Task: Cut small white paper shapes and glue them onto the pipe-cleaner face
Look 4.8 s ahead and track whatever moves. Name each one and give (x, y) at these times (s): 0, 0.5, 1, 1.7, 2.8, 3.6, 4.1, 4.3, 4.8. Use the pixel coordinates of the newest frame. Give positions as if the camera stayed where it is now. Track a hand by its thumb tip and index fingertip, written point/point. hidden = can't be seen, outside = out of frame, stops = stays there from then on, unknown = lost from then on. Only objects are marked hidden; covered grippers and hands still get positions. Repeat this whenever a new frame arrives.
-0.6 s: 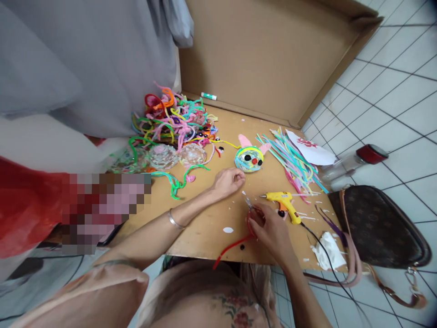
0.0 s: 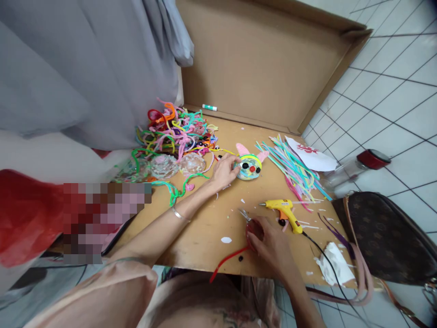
pipe-cleaner face with pink ears: (249, 167) (249, 167) (249, 167) (254, 155) (248, 166) (254, 173) (251, 171) stops
left hand: (239, 168)/(241, 163) (240, 167)/(242, 164) (238, 166)/(238, 167) (257, 154)/(252, 139) (246, 177)/(238, 161) (236, 173)/(239, 165) (235, 172)/(241, 161) stops

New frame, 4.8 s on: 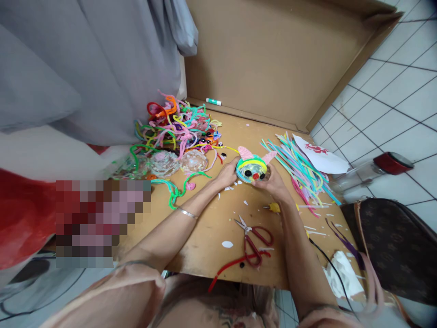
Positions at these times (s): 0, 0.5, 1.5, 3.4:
left hand: (240, 172)/(246, 157) (239, 173)/(247, 156) (238, 174)/(246, 158) (245, 181)/(241, 159)

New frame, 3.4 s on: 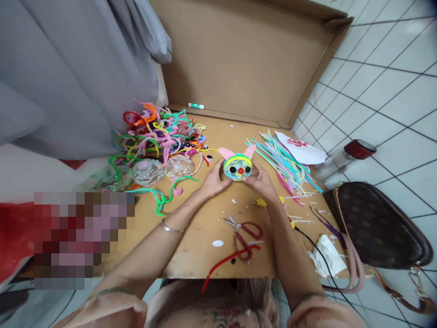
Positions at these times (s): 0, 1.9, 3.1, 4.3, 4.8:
red-handled scissors: (241, 235) (241, 235) (239, 230) (172, 270) (176, 259)
white paper sheet with red print: (302, 149) (305, 132) (154, 191) (160, 200) (146, 204)
left hand: (231, 180)/(226, 159) (215, 189)/(216, 182) (107, 221)/(122, 216) (147, 230)/(153, 224) (141, 246)/(143, 233)
right hand: (240, 178)/(246, 160) (319, 137)/(328, 133) (241, 234)/(240, 221) (154, 285)/(165, 266) (160, 267)/(169, 259)

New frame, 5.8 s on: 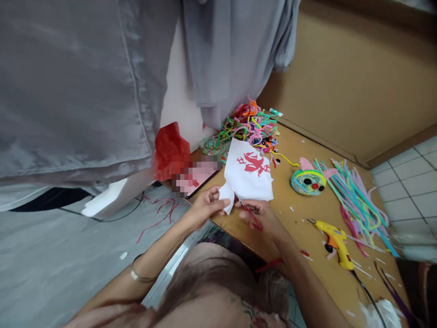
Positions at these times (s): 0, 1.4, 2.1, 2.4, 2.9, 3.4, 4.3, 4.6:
red-handled scissors: (249, 211) (254, 220) (292, 233) (303, 244) (314, 257) (299, 242) (291, 225) (293, 225)
white paper sheet with red print: (249, 171) (251, 170) outside (414, 182) (383, 202) stops
white paper piece: (226, 198) (231, 187) outside (419, 188) (405, 226) (309, 197) (297, 200) (300, 205)
red pipe cleaner: (268, 265) (268, 265) (268, 265) (268, 265) (268, 265) (268, 265) (286, 260) (289, 257)
left hand: (234, 202)/(230, 197) (235, 185)/(230, 190) outside (424, 181)/(430, 184) (415, 224)/(398, 223) (315, 201)/(304, 196) (302, 201)/(289, 203) (302, 207)/(290, 208)
right hand: (238, 213)/(233, 210) (245, 224)/(243, 213) (299, 244)/(296, 225) (313, 258)/(308, 244) (327, 270)/(320, 252) (296, 241)/(296, 229) (290, 215)/(284, 213) (292, 216)/(286, 212)

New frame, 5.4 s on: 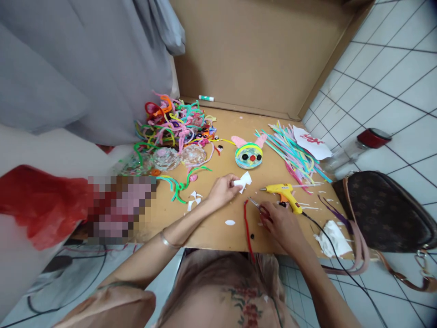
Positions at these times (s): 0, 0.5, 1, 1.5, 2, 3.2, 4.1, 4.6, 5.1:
red-handled scissors: (262, 210) (259, 216) (259, 220) (259, 220) (259, 220) (259, 220) (268, 210) (260, 204) (261, 201)
white paper piece: (243, 181) (248, 179) (245, 179) (238, 178) (238, 178) (238, 171) (234, 167) (240, 178) (242, 181)
left hand: (240, 186)/(240, 183) (244, 182)/(244, 182) (239, 184)/(238, 185) (235, 178)/(233, 175) (238, 179)/(235, 178) (242, 173)/(238, 176) (237, 170)/(234, 172) (244, 179)/(240, 180) (245, 182)/(240, 183)
right hand: (265, 216)/(260, 211) (269, 217)/(264, 218) (257, 179)/(257, 180) (248, 180)/(247, 182) (243, 178)/(239, 181) (243, 171)/(241, 175) (266, 222)/(264, 203) (247, 204)/(248, 192) (248, 201)/(246, 191)

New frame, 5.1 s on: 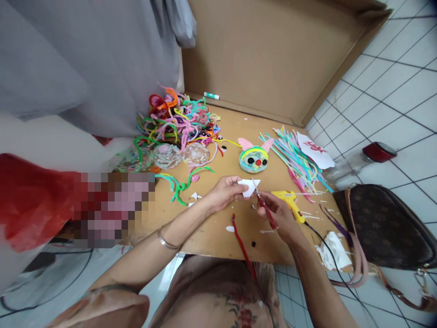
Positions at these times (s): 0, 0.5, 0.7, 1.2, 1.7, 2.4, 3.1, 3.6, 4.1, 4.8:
white paper piece: (249, 187) (248, 193) (247, 198) (246, 200) (249, 188) (247, 185) (250, 194) (249, 199) (248, 189) (249, 187)
left hand: (253, 189)/(245, 188) (252, 196)/(246, 195) (251, 201)/(247, 201) (250, 205)/(246, 204) (253, 190)/(251, 190) (254, 189)/(248, 189) (257, 199)/(251, 197) (253, 204)/(251, 202) (255, 193)/(253, 191) (255, 192)/(249, 192)
right hand: (254, 209)/(251, 197) (258, 218)/(254, 205) (259, 221)/(254, 207) (259, 222)/(253, 208) (257, 208)/(253, 201) (252, 206)/(250, 196) (257, 218)/(254, 204) (258, 223)/(255, 209) (255, 216)/(253, 205) (254, 211)/(251, 203)

